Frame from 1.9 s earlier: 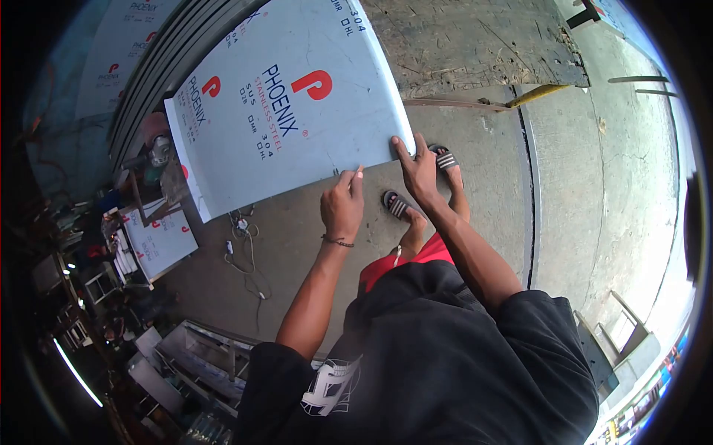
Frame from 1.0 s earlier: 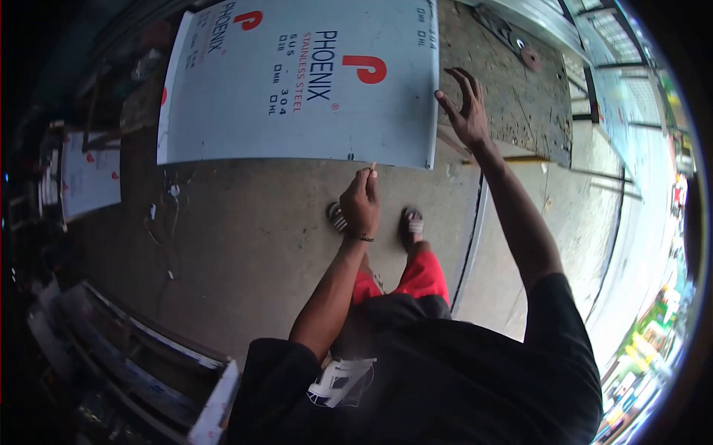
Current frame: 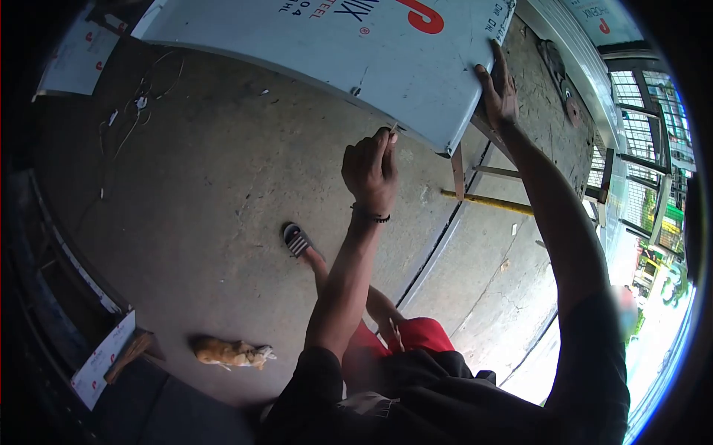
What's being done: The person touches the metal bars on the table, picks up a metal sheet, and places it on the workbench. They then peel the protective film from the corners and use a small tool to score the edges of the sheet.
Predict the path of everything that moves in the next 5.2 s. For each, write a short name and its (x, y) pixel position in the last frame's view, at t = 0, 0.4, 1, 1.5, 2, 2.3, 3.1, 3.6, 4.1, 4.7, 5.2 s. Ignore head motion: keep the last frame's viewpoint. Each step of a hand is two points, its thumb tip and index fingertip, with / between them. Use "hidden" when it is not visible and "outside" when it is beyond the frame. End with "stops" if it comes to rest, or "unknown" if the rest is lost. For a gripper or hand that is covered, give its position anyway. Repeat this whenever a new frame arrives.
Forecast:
small metal cutter blade: (394, 129) (393, 125) (392, 126) (391, 127) (390, 131) (392, 129) (391, 128) (378, 141) (391, 127) (381, 147) (387, 128)
left hand: (391, 133)/(388, 127) (387, 129)/(387, 122) (392, 129)/(387, 126) (387, 129)/(385, 125) (385, 133)/(384, 128) (390, 130)/(387, 129) (385, 129)/(385, 126) (376, 144)/(376, 139) (383, 129)/(384, 124) (374, 151)/(373, 146) (384, 129)/(383, 127)

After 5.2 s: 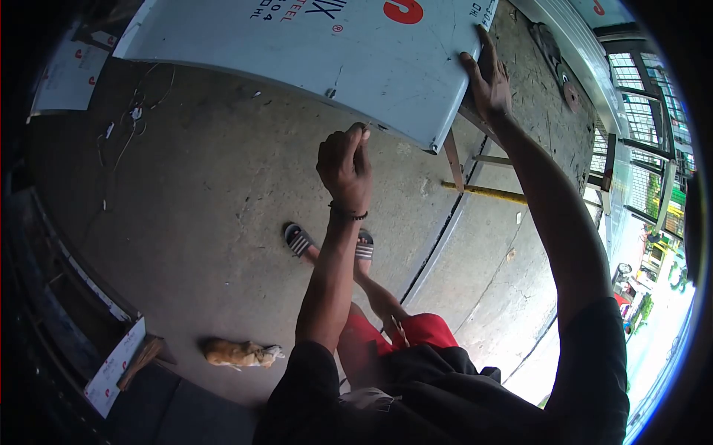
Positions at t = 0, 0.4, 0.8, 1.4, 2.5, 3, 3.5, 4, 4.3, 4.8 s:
small metal cutter blade: (368, 128) (372, 127) (364, 124) (368, 127) (367, 142) (361, 137) (360, 127) stops
left hand: (365, 129)/(363, 127) (368, 128)/(367, 126) (360, 130)/(359, 126) (367, 127)/(365, 129) (364, 138)/(362, 139) (362, 141)/(362, 142) (354, 127)/(352, 125) stops

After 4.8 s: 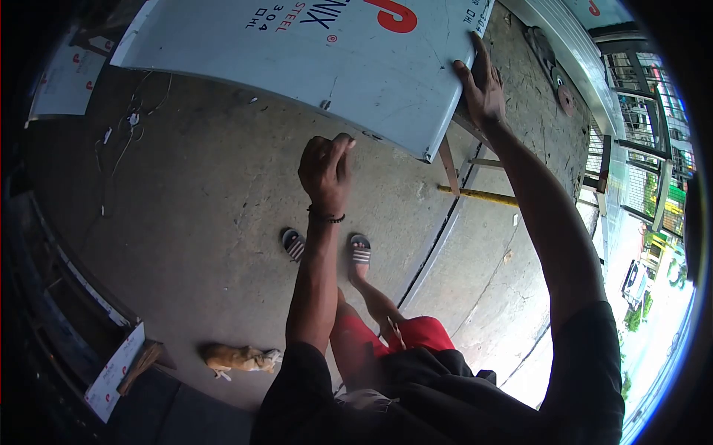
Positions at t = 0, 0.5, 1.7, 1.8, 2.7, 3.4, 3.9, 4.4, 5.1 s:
left hand: (352, 139)/(349, 137) (348, 139)/(349, 135) (362, 133)/(359, 139) (356, 132)/(355, 140) (352, 135)/(346, 136) (363, 141)/(357, 142) (362, 139)/(356, 139) (362, 139)/(354, 140) (368, 137)/(362, 132)

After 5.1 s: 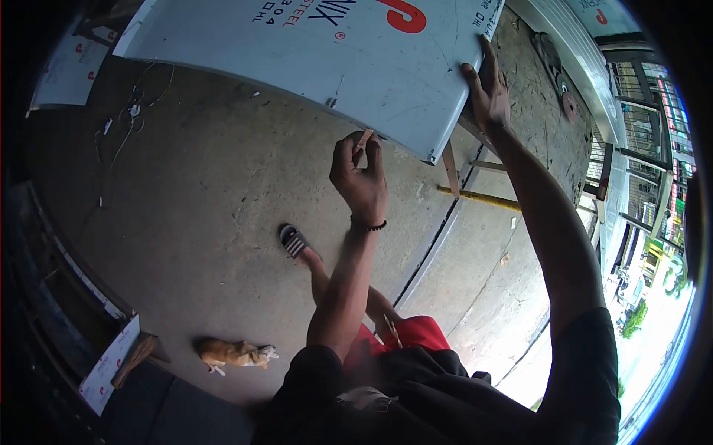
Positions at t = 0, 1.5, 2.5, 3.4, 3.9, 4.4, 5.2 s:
small metal cutter blade: (364, 139) (419, 167) hidden hidden (378, 122) (385, 123) (424, 147)
scrap of protective film: hidden (419, 151) (425, 151) (426, 140) (440, 164) (438, 162) (434, 166)
left hand: (373, 136)/(367, 132) (412, 164)/(411, 157) (227, 328)/(225, 332) (197, 254)/(200, 258) (388, 123)/(367, 126) (394, 118)/(373, 125) (431, 147)/(413, 142)
right hand: (464, 64)/(486, 37) (464, 64)/(486, 37) (418, 145)/(439, 145) (431, 128)/(441, 138) (455, 139)/(439, 154) (453, 131)/(444, 145) (455, 129)/(449, 149)

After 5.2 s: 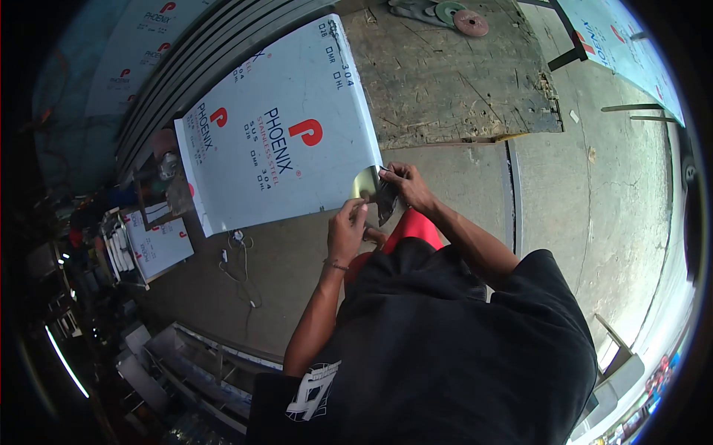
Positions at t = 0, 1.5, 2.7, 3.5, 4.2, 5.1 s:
small metal cutter blade: (367, 201) (392, 160) hidden (388, 165) (391, 159) (391, 160)
scrap of protective film: (385, 200) (385, 172) (390, 174) stops
left hand: (365, 203)/(363, 201) (395, 159)/(388, 153) (398, 159)/(389, 151) (390, 164)/(378, 160) (392, 160)/(381, 156) (391, 159)/(381, 155)

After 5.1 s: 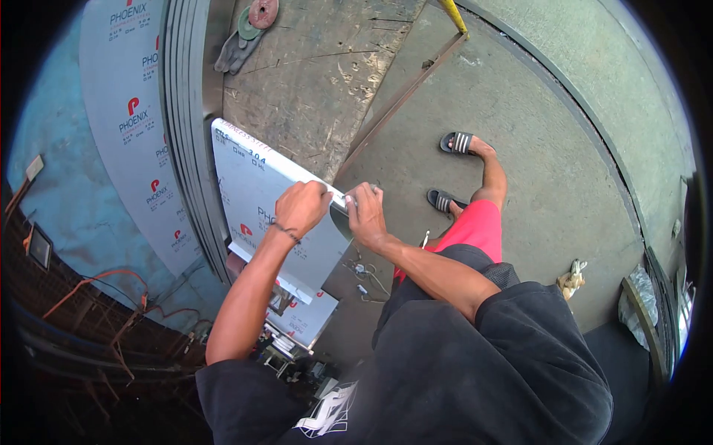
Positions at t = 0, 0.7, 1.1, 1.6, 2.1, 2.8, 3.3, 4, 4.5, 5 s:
small metal cutter blade: (331, 192) (320, 260) (349, 269) (339, 272) (353, 278) (348, 243) (344, 244) (376, 282) (462, 291) (380, 276)
scrap of protective film: (349, 200) (357, 224) (363, 215) (377, 189) (363, 192) (395, 198) (376, 225) (410, 190) (342, 185) (247, 126)
left hand: (328, 194)/(320, 197) (315, 259)/(314, 270) (344, 271)/(352, 282) (336, 275)/(348, 287) (350, 280)/(361, 292) (344, 245)/(359, 242) (337, 243)/(351, 240) (371, 283)/(382, 279) (457, 284)/(464, 288) (379, 276)/(384, 273)
right hand: (349, 197)/(350, 194) (341, 204)/(354, 195) (353, 219)/(372, 212) (373, 189)/(378, 188) (353, 195)/(358, 195) (372, 185)/(382, 188) (362, 221)/(361, 221) (396, 191)/(405, 189) (326, 190)/(332, 181) (236, 140)/(245, 130)

